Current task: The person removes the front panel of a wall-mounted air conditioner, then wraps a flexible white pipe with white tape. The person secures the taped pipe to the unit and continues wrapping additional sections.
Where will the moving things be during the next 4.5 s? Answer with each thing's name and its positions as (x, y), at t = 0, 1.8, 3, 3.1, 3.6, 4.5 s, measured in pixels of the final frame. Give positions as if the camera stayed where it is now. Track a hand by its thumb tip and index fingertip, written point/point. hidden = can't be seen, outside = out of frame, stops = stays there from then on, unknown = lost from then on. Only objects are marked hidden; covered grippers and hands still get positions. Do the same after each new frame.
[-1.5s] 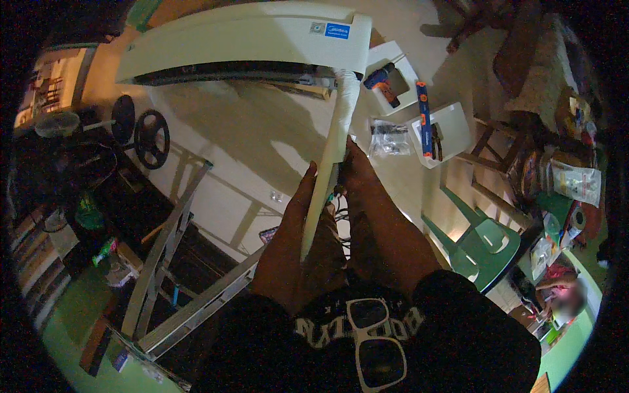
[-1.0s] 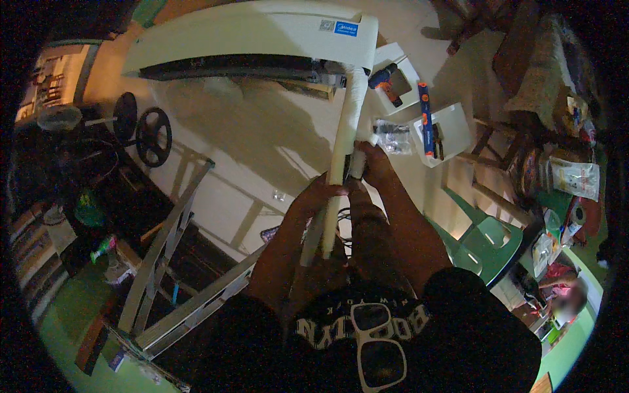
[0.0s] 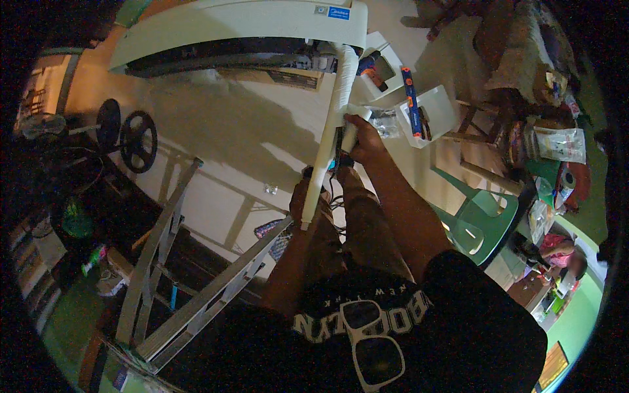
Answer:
white tape roll: (350, 136) (363, 135) (358, 152) (360, 155) (345, 146) (355, 164)
white insulated pipe bundle: (329, 140) (342, 130) (342, 137) (343, 136) (344, 129) (335, 143)
left hand: (327, 193)/(314, 181) (348, 154)/(347, 154) (347, 172)/(344, 163) (354, 176)/(350, 164) (353, 177)/(335, 149) (340, 183)/(322, 179)
right hand: (347, 116)/(341, 118) (349, 142)/(357, 130) (353, 137)/(348, 137) (354, 146)/(352, 142) (337, 158)/(350, 134) (346, 159)/(339, 166)

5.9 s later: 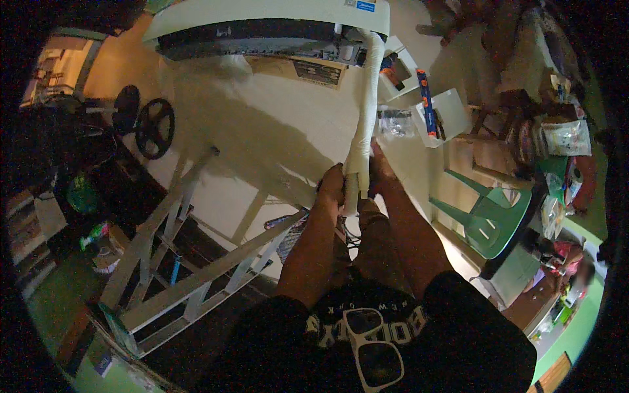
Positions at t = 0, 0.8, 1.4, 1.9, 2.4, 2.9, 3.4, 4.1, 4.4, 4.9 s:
white tape roll: hidden (374, 173) (335, 169) (362, 185) (360, 188) (328, 183) (357, 192) (339, 185) (330, 181) (345, 189)
white insulated pipe bundle: (366, 126) (363, 123) (361, 125) (356, 128) (362, 126) (360, 130) (358, 129) (359, 126) (362, 116) (354, 119)
left hand: (344, 157)/(353, 167) (358, 171)/(344, 159) (333, 178)/(337, 175) (341, 176)/(343, 179) (352, 178)/(342, 178) (332, 196)/(330, 189) (348, 187)/(335, 184) (344, 199)/(335, 189) (332, 191)/(334, 189) (335, 200)/(326, 194)
right hand: (371, 137)/(356, 148) (361, 170)/(363, 166) (363, 151)/(364, 151) (357, 173)/(353, 172) (348, 193)/(357, 185) (349, 166)/(352, 173) (350, 189)/(348, 182) (339, 196)/(346, 193) (349, 176)/(344, 185) (342, 176)/(329, 183)

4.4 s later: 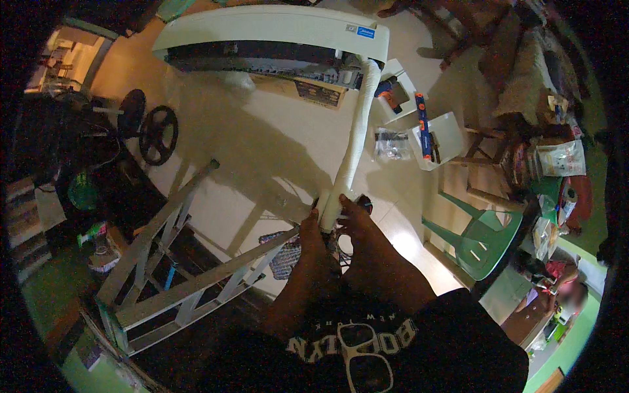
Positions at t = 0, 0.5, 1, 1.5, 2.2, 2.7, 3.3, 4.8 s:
white tape roll: (323, 201) (337, 209) (352, 218) (363, 223) (392, 241) (365, 283) hidden hidden
white insulated pipe bundle: (357, 140) (350, 143) (354, 142) (359, 136) (351, 141) (337, 134) (355, 135) (357, 152)
left hand: (324, 211)/(327, 209) (327, 219)/(318, 214) (345, 198)/(334, 204) (351, 206)/(340, 184) (351, 222)/(357, 214) (348, 216)/(346, 213) (352, 217)/(351, 212) (355, 204)/(358, 199)
right hand: (341, 198)/(336, 205) (334, 197)/(323, 203) (350, 200)/(342, 200) (353, 223)/(352, 214) (391, 247)/(390, 225) (384, 269)/(386, 247) (382, 209)/(387, 197) (318, 243)/(329, 235)

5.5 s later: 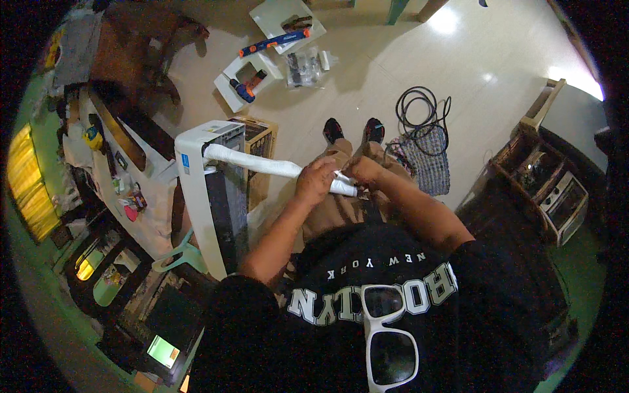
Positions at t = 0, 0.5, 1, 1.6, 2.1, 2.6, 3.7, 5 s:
white insulated pipe bundle: (278, 168) (276, 168) (275, 169) (272, 168) (280, 161) (282, 149) (275, 161) (293, 168)
left hand: (336, 171)/(337, 167) (332, 166)/(329, 162) (348, 186)/(342, 187) (353, 192)/(351, 193) (336, 190)/(331, 179) (368, 201)/(362, 197) (339, 161)/(329, 158) (350, 184)/(334, 184)
right hand: (361, 181)/(350, 175) (354, 185)/(345, 180) (348, 169)/(348, 164) (351, 167)/(344, 158) (370, 172)/(366, 169) (347, 150)/(354, 150) (351, 146)/(351, 147) (330, 193)/(329, 190)

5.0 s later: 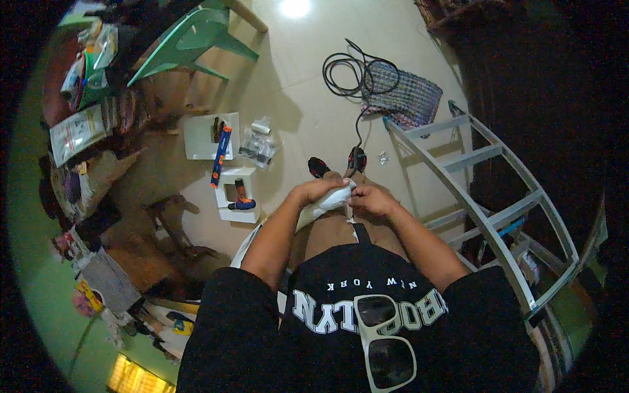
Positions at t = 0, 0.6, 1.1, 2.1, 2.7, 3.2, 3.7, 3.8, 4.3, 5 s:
white insulated pipe bundle: (305, 217) (280, 235) (280, 237) (285, 233) (281, 236) (280, 237) (282, 239) (283, 238) (279, 240) (277, 241)
left hand: (347, 182)/(344, 194) (340, 204)/(341, 191) (327, 175)/(332, 177) (333, 170)/(337, 174) (307, 168)/(311, 174) (330, 178)/(331, 165) (338, 192)/(324, 163) (338, 190)/(324, 163) (338, 194)/(335, 191) (334, 182)/(338, 188)
right hand: (349, 203)/(346, 202) (353, 188)/(356, 195) (349, 183)/(346, 172) (337, 174)/(340, 171) (339, 174)/(341, 168) (350, 198)/(343, 190) (335, 185)/(327, 178) (333, 180)/(330, 171) (342, 195)/(339, 186) (339, 167)/(343, 157)

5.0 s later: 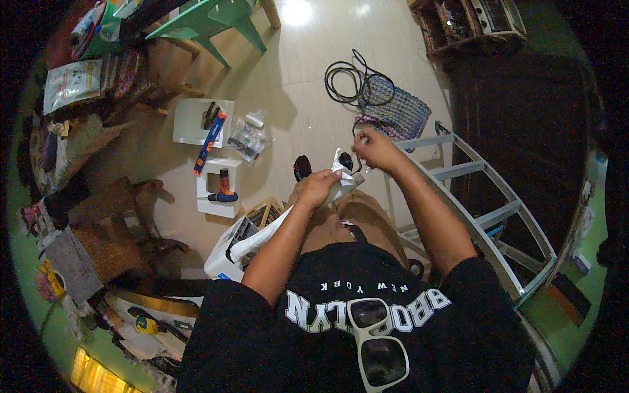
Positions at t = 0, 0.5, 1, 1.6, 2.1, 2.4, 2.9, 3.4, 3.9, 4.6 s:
white insulated pipe bundle: (274, 228) (240, 251) (272, 227) (277, 227) (269, 238) (284, 227) (289, 222) (303, 217) (295, 222) (304, 219)
left hand: (339, 173)/(341, 181) (339, 163)/(337, 168) (330, 160)/(327, 164) (354, 202)/(349, 191) (340, 188)/(339, 188) (345, 175)/(341, 180) (348, 174)/(350, 173) (353, 169)/(353, 163) (354, 168)/(352, 169) (358, 176)/(353, 176)
right hand: (349, 157)/(351, 150) (346, 185)/(351, 184) (372, 212)/(377, 216) (374, 229)/(374, 232) (332, 176)/(330, 176) (356, 176)/(356, 178) (348, 172)/(345, 165) (373, 174)/(372, 170) (355, 169)/(360, 166) (377, 187)/(367, 176)

